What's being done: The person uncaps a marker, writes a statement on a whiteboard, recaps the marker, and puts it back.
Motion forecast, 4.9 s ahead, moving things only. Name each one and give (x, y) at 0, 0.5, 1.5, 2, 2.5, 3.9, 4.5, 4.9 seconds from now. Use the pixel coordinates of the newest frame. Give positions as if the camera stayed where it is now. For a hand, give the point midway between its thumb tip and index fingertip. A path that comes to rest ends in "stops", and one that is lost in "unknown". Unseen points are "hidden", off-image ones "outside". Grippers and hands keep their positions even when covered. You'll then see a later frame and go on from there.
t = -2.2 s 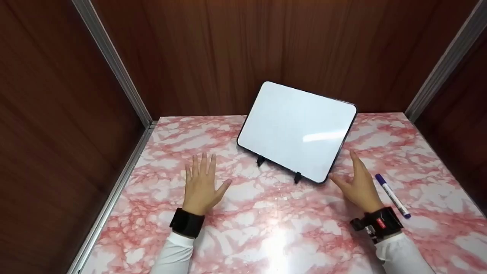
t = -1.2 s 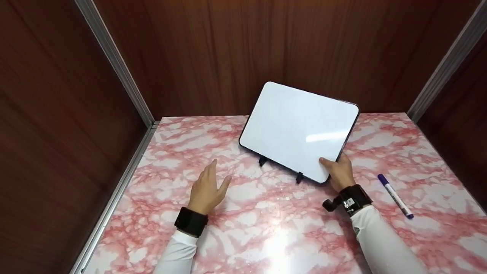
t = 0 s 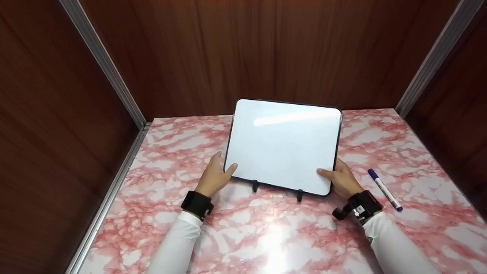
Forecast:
black-framed whiteboard with stand: (284, 147) (283, 158) (288, 167) stops
white marker with blue end: (386, 190) (386, 190) (386, 190) (386, 190) (386, 190) (384, 164) (325, 174) (305, 194)
blue marker cap: (373, 174) (373, 174) (373, 174) (373, 174) (373, 174) (377, 149) (307, 166) (294, 191)
left hand: (232, 155) (237, 166) (243, 181) (243, 181) (243, 181) (236, 162) (287, 170) (295, 188)
right hand: (320, 160) (325, 167) (333, 178) (335, 178) (366, 161) (385, 165) (329, 174) (312, 192)

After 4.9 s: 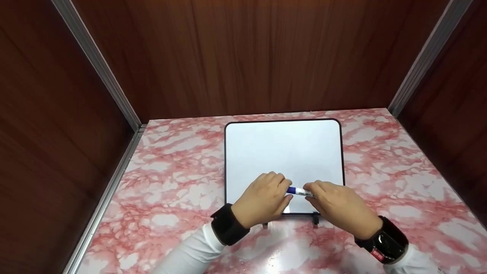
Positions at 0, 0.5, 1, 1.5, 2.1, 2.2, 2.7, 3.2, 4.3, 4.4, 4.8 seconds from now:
white marker with blue end: (304, 193) (297, 203) (297, 207) (308, 202) (313, 199) (313, 199) (316, 202) (309, 197) (316, 199) (315, 200) (314, 202)
blue marker cap: (291, 190) (288, 201) (287, 206) (258, 186) (215, 164) (211, 165) (207, 181) (210, 187) hidden hidden hidden
left hand: (293, 188) (285, 202) (284, 206) (258, 188) (217, 168) (212, 167) (210, 182) (212, 188) (229, 172) (232, 174) (237, 180)
right hand: (310, 191) (303, 200) (301, 206) (312, 203) (313, 200) (313, 199) (316, 200) (314, 207) (318, 194) (315, 197) (313, 200)

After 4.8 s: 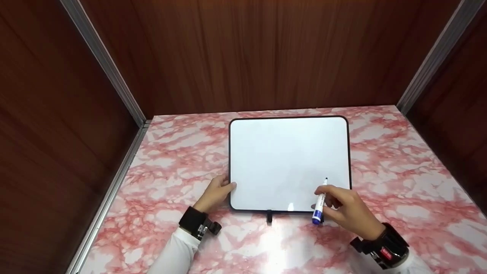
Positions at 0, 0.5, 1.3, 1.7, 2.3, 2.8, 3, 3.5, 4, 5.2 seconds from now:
white marker with blue end: (320, 202) (319, 190) (275, 170) (265, 163) (257, 155) (254, 152) (255, 152) (254, 157) (253, 166) (258, 160)
right hand: (318, 198) (305, 186) (265, 167) (257, 160) (251, 152) (250, 149) (249, 148) (249, 154) (248, 164) (253, 157)

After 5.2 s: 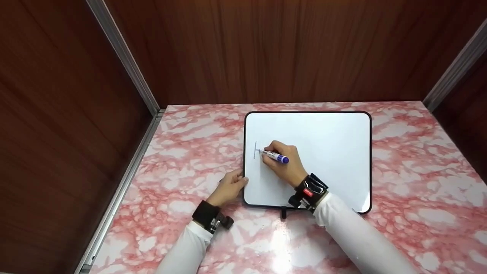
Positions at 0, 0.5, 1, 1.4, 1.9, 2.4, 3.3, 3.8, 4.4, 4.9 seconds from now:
white marker with blue end: (274, 155) (277, 155) (279, 149) (279, 148) (278, 155) (278, 162) (281, 160) (283, 159) (284, 156) (279, 159)

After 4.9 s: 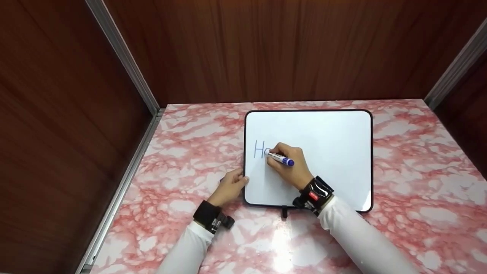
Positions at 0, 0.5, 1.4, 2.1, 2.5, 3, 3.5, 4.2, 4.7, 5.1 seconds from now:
white marker with blue end: (280, 158) (282, 161) (288, 160) (291, 150) (291, 149) (290, 158) (291, 161) (292, 161) (298, 150) (297, 148)
right hand: (274, 154) (275, 158) (281, 157) (284, 144) (284, 144) (283, 154) (284, 158) (286, 158) (290, 144) (290, 143)

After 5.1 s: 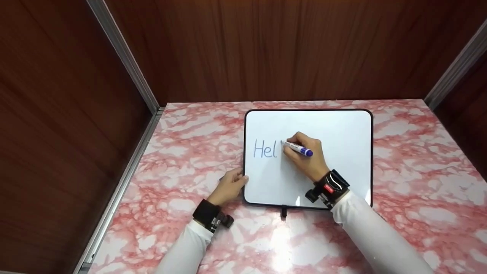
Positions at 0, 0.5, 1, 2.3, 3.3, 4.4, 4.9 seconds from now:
white marker with blue end: (298, 148) (297, 152) (296, 158) (302, 158) (303, 160) (308, 155) (305, 153)
right hand: (290, 142) (290, 148) (289, 153) (295, 154) (295, 157) (301, 152) (297, 149)

